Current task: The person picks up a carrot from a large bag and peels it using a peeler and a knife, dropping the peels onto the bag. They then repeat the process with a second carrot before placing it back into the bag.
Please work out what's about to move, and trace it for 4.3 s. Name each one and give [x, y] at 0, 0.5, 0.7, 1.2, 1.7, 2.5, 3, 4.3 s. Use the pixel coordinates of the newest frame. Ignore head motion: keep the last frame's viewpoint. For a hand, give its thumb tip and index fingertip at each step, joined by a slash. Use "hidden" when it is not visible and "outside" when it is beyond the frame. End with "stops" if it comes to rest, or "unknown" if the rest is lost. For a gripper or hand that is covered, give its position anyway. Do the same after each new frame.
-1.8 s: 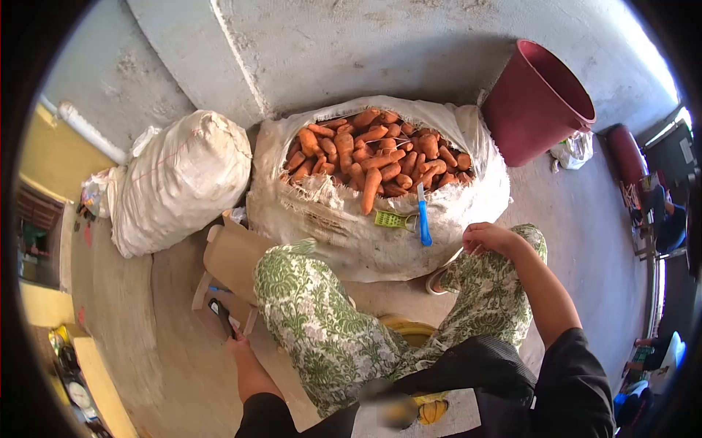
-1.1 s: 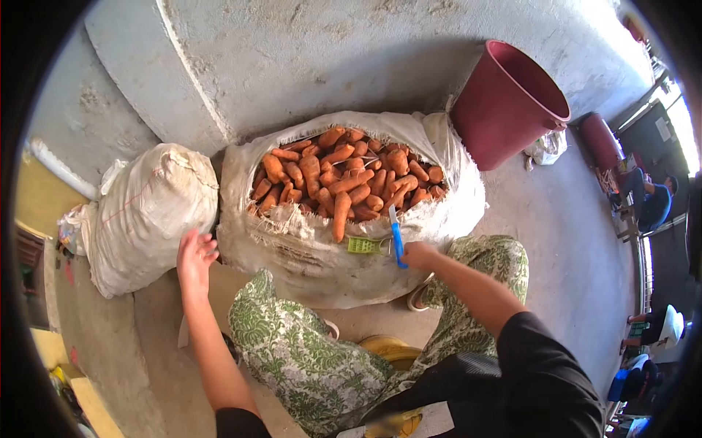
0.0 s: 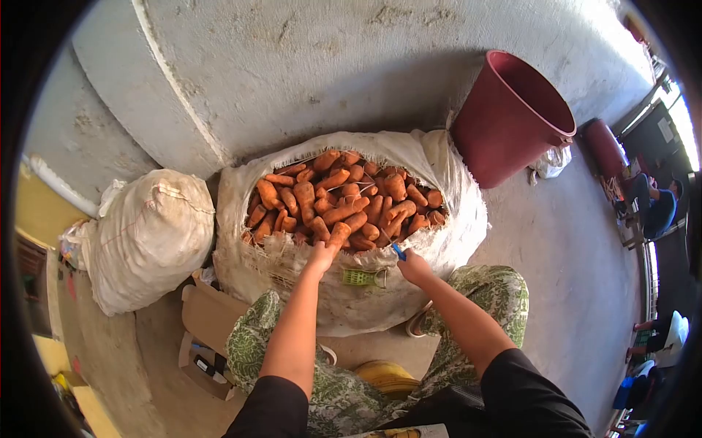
blue-handled knife: [396, 249] [460, 244] [423, 262] [373, 283] [376, 279] [360, 274] [366, 270] [385, 257]
large tapered carrot: [336, 240] [397, 310] [367, 312] [354, 296] [351, 300] [336, 292] [342, 297] [319, 273]
left hand: [333, 245]/[328, 246] [398, 338]/[403, 303] [381, 333]/[374, 307] [368, 306]/[361, 290] [363, 309]/[357, 299] [348, 292]/[344, 287] [354, 296]/[352, 290] [336, 282]/[325, 273]
right hand: [400, 263]/[406, 258] [462, 258]/[453, 261] [436, 280]/[437, 277] [389, 294]/[398, 289] [388, 288]/[400, 283] [375, 284]/[384, 281] [380, 280]/[392, 274] [379, 263]/[393, 267]

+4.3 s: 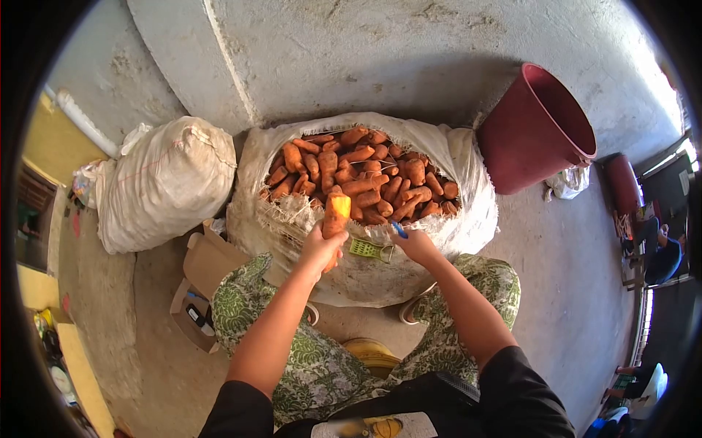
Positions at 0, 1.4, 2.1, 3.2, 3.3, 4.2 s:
blue-handled knife: [397, 228] [444, 201] [443, 197] [413, 211] [408, 212] [459, 184]
green peeler with grater: [369, 250] [424, 200] [420, 210] [385, 224] [380, 225] [439, 186]
large tapered carrot: [335, 227] [369, 227] [377, 244] [373, 258] [371, 259] [388, 248]
left hand: [348, 238]/[339, 230] [344, 227]/[356, 216] [367, 234]/[381, 238] [369, 233]/[385, 234] [366, 231]/[381, 230] [377, 237]/[395, 248]
right hand: [391, 232]/[403, 239] [434, 195]/[435, 192] [430, 196]/[422, 190] [390, 210]/[402, 200] [385, 212]/[397, 201] [445, 174]/[459, 171]

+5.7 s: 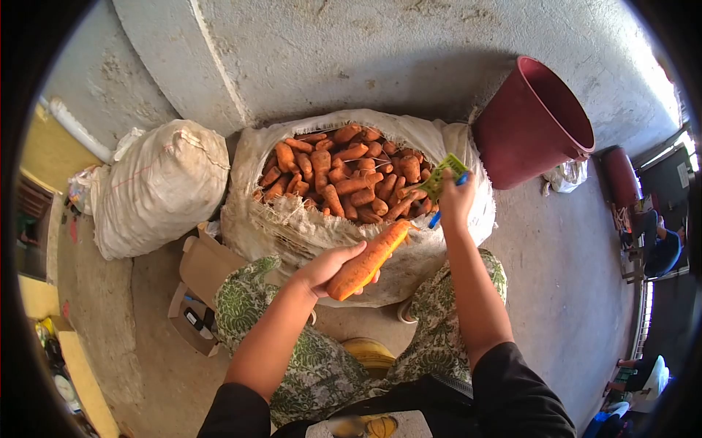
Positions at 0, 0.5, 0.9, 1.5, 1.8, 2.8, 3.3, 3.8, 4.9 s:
blue-handled knife: [460, 181] [381, 222] [389, 218] [456, 183] [409, 200] [449, 185] [382, 220] [395, 218] [462, 181]
green peeler with grater: [438, 181] [358, 233] [366, 231] [432, 185] [385, 206] [423, 185] [358, 233] [367, 230] [436, 181]
large tapered carrot: [369, 261] [351, 267] [358, 264] [352, 248] [348, 238] [370, 254] [353, 270] [357, 268] [370, 270]
left hand: [362, 242]/[382, 257] [354, 234]/[369, 238] [359, 235]/[373, 240] [358, 242]/[361, 246] [343, 225]/[357, 232] [361, 240]/[384, 254] [351, 231]/[370, 233] [352, 229]/[371, 231] [362, 249]/[381, 267]
right hand: [446, 170]/[457, 168] [359, 223]/[372, 206] [369, 218]/[381, 201] [440, 172]/[448, 170] [392, 193]/[402, 187] [437, 173]/[443, 174] [366, 212]/[377, 200] [379, 211]/[388, 201] [452, 168]/[458, 167]

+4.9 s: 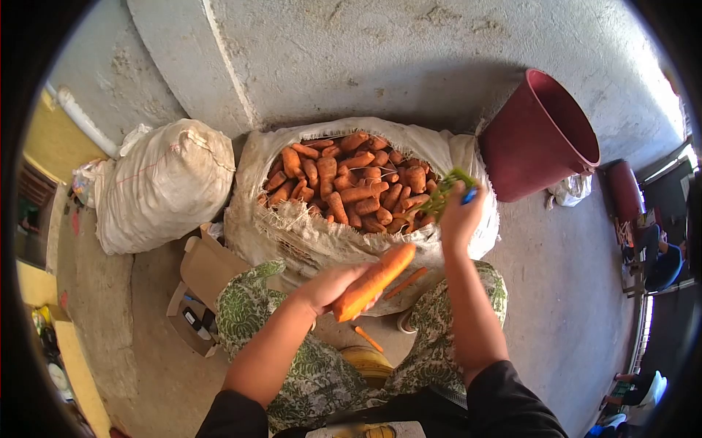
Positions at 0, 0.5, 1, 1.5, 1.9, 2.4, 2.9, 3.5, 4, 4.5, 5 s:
blue-handled knife: [468, 196] [394, 236] [475, 196] [394, 233] [412, 217] [450, 203] [429, 210] [400, 228] [453, 198] [405, 228] [397, 231]
green peeler with grater: [443, 195] [369, 247] [449, 196] [367, 244] [387, 227] [422, 205] [399, 219] [371, 239] [429, 200] [375, 237] [370, 241]
large tapered carrot: [374, 281] [355, 289] [360, 266] [354, 283] [360, 279] [362, 261] [352, 245] [357, 277] [371, 275] [353, 283] [357, 282]
left hand: [367, 260]/[385, 279] [355, 247]/[374, 256] [354, 250]/[373, 263] [351, 244]/[372, 250] [359, 244]/[379, 262] [358, 248]/[371, 260] [341, 232]/[362, 241] [353, 237]/[376, 239] [362, 254]/[384, 272] [355, 239]/[377, 254] [356, 244]/[377, 253]
right hand: [459, 182]/[465, 181] [376, 231]/[388, 218] [468, 182]/[467, 183] [378, 224]/[387, 215] [400, 207]/[412, 200] [437, 192]/[438, 191] [413, 203]/[420, 195] [384, 218]/[392, 208] [442, 185]/[448, 189] [387, 217]/[396, 207] [384, 221]/[395, 210]

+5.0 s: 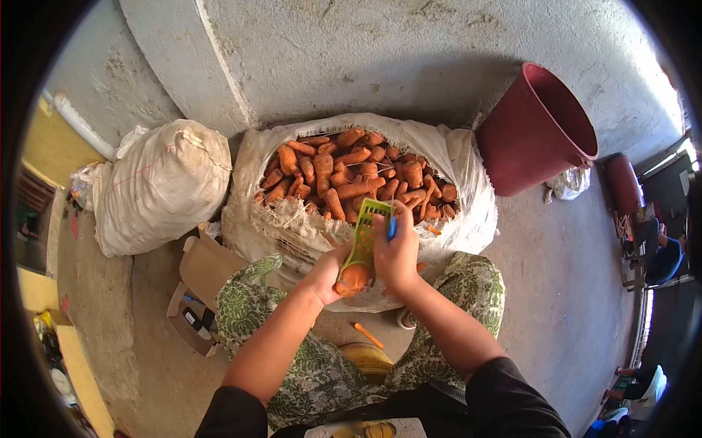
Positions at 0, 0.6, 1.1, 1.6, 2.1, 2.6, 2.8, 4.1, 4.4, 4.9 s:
blue-handled knife: [392, 227] [468, 188] [403, 217] [369, 236] [368, 236] [361, 296] [358, 316] [359, 236] [358, 236] [365, 235]
green peeler with grater: [365, 237] [446, 190] [397, 242] [368, 264] [366, 264] [358, 287] [343, 303] [373, 273] [371, 272] [378, 269]
large tapered carrot: [353, 278] [369, 273] [342, 247] [331, 234] [340, 237] [346, 247] [348, 241] [344, 234] [343, 235] [348, 241]
left hand: [352, 240]/[373, 249] [357, 259]/[380, 271] [337, 267]/[329, 251] [329, 250]/[320, 240] [334, 250]/[327, 238] [357, 256]/[351, 248] [365, 249]/[360, 234] [352, 254]/[343, 245] [351, 254]/[342, 245] [350, 260]/[347, 247]
right hand: [379, 216]/[389, 205] [460, 178]/[462, 183] [401, 217]/[408, 208] [365, 243]/[373, 227] [362, 242]/[370, 230] [349, 262]/[352, 257] [326, 280]/[321, 274] [368, 244]/[373, 229] [369, 246]/[373, 230] [372, 244]/[373, 223]

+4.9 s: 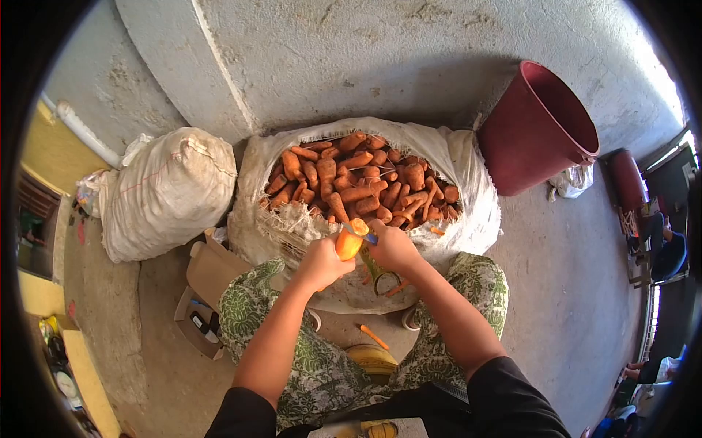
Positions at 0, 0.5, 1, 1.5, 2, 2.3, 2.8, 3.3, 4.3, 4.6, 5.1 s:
blue-handled knife: [366, 237] [366, 237] [376, 240] [391, 223] [382, 246] [490, 212] [502, 178] [445, 209] [432, 201] [433, 203] [449, 206]
green peeler with grater: [380, 269] [376, 268] [383, 264] [379, 242] [376, 266] [474, 201] [486, 173] [430, 224] [422, 217] [423, 217] [433, 216]
large tapered carrot: [349, 242] [347, 245] [351, 255] [328, 253] [344, 288] [442, 211] [545, 104] hidden hidden hidden hidden
left hand: [352, 261]/[348, 248] [353, 263]/[345, 255] [358, 280]/[358, 264] [347, 249]/[343, 249] [370, 283]/[371, 273] [363, 252]/[363, 241] [354, 249]/[355, 250] [343, 230]/[341, 227] [350, 202]/[349, 205] [361, 205]/[350, 202] [364, 195]/[379, 200]
right hand: [374, 245]/[374, 225] [367, 242]/[370, 227] [384, 244]/[387, 239] [377, 219]/[369, 225] [363, 252]/[363, 253] [465, 184]/[459, 186] [489, 149]/[489, 156] [431, 205]/[435, 209] [423, 200]/[430, 205] [424, 200]/[431, 203] [437, 195]/[439, 201]

